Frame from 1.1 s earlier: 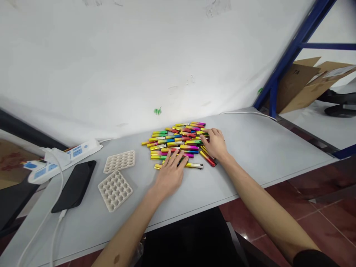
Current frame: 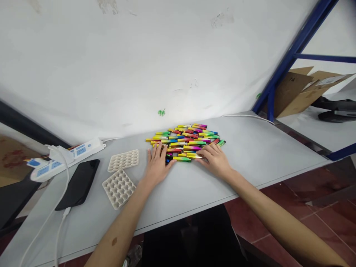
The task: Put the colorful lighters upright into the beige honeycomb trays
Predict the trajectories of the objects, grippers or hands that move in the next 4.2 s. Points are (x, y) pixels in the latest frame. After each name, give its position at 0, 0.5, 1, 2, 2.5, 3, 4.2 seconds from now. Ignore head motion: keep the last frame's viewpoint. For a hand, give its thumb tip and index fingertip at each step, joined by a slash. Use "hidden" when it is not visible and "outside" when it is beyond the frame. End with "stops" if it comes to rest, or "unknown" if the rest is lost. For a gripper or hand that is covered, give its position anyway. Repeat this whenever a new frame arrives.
beige honeycomb tray: (119, 188) (119, 188) (118, 187) (172, 183) (173, 189) (173, 186) (172, 190)
red and yellow lighter: (210, 159) (210, 159) (210, 159) (210, 159) (214, 164) (211, 164) (214, 170)
yellow and silver lighter: (194, 156) (211, 155) stops
left hand: (174, 159)/(166, 146) (172, 159)/(166, 148) (135, 188)/(127, 181) (164, 190)/(162, 177) (166, 196)/(165, 187) (164, 194)/(164, 184) (163, 192)/(164, 184)
right hand: (196, 159)/(197, 156) (209, 141)/(208, 139) (215, 141)/(213, 143) (218, 167)/(221, 161) (218, 167)/(222, 166) (213, 158)/(205, 160) (215, 162)/(212, 177)

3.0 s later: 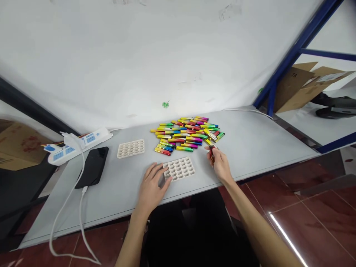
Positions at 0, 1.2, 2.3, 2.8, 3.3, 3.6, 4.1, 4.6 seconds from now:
red and yellow lighter: (212, 153) (214, 158) (176, 159) (168, 161) stops
green and yellow lighter: (185, 149) (185, 149) (185, 149) (185, 149) (188, 149) (192, 151) (204, 148) (206, 156)
left hand: (169, 177)/(169, 169) (168, 176)/(169, 169) (174, 181)/(166, 164) (173, 181)/(163, 162) (173, 181)/(170, 174) stops
right hand: (213, 147)/(206, 149) (216, 151)/(212, 164) (174, 159)/(174, 155) (166, 164)/(166, 159) (195, 156)/(196, 150) (198, 155)/(198, 152) (200, 145)/(202, 147) (206, 148)/(208, 162)

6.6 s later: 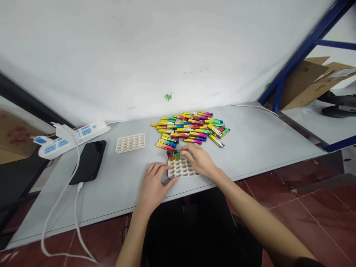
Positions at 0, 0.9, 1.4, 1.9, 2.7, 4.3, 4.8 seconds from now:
magenta and yellow lighter: (193, 140) (204, 143) (206, 147) (206, 148) (183, 153) stops
purple and yellow lighter: (198, 138) (198, 138) (198, 138) (198, 138) (198, 138) (212, 140) (211, 144)
right hand: (183, 152)/(182, 152) (203, 137)/(201, 147) (205, 139)/(208, 154) (205, 139)/(208, 155) (182, 154)/(180, 149) (214, 135)/(208, 140) (213, 136)/(207, 147)

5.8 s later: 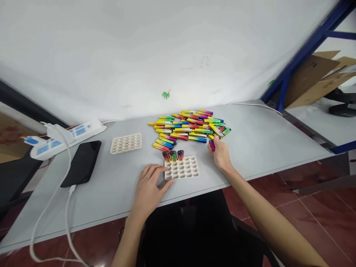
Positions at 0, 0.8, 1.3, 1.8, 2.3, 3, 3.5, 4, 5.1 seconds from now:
purple and yellow lighter: (212, 146) (196, 150) (187, 154) stops
blue and yellow lighter: (197, 139) (197, 139) (197, 139) (201, 143) (202, 136) (207, 144) (209, 145) (206, 145) (195, 152)
right hand: (214, 136)/(213, 152) (195, 149)/(197, 147) (185, 157)/(185, 152) (203, 145)/(205, 142) (201, 136)/(203, 138) (209, 134)/(205, 147) (211, 135)/(209, 151) (211, 135)/(201, 149) (195, 153)/(195, 147)

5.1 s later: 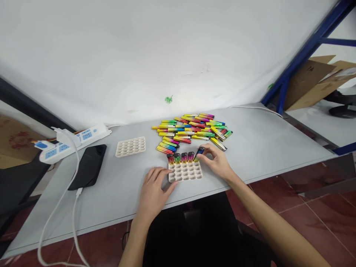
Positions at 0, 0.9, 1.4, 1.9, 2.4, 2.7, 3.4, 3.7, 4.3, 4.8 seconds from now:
red and yellow lighter: (182, 139) (188, 142) (210, 137) (210, 140) (210, 143) (206, 147) (177, 170) (176, 169) (173, 168) (172, 166)
left hand: (174, 180)/(172, 173) (175, 180)/(172, 173) (175, 180)/(172, 173) (174, 181)/(172, 173) (174, 181)/(172, 173) (175, 181)/(173, 174) (174, 180)/(176, 178) stops
right hand: (198, 155)/(198, 150) (189, 145)/(191, 143) (206, 134)/(209, 136) unknown

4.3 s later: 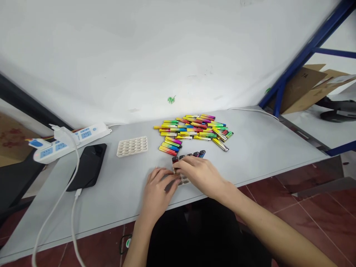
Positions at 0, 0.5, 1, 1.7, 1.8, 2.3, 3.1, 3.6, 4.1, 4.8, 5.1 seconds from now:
yellow and silver lighter: (221, 145) (221, 145) (221, 145) (220, 143) (227, 144) (213, 142) (216, 145) (215, 146) (224, 144) (183, 163) (184, 164)
right hand: (184, 170)/(177, 170) (187, 169)/(179, 155) (227, 152)/(230, 151) (226, 144)/(227, 143) (229, 137)/(230, 137) (215, 132)/(209, 143) (217, 136)/(215, 151) (217, 135)/(214, 152) (222, 141)/(222, 144) (189, 167)/(183, 161) (197, 164)/(190, 151)

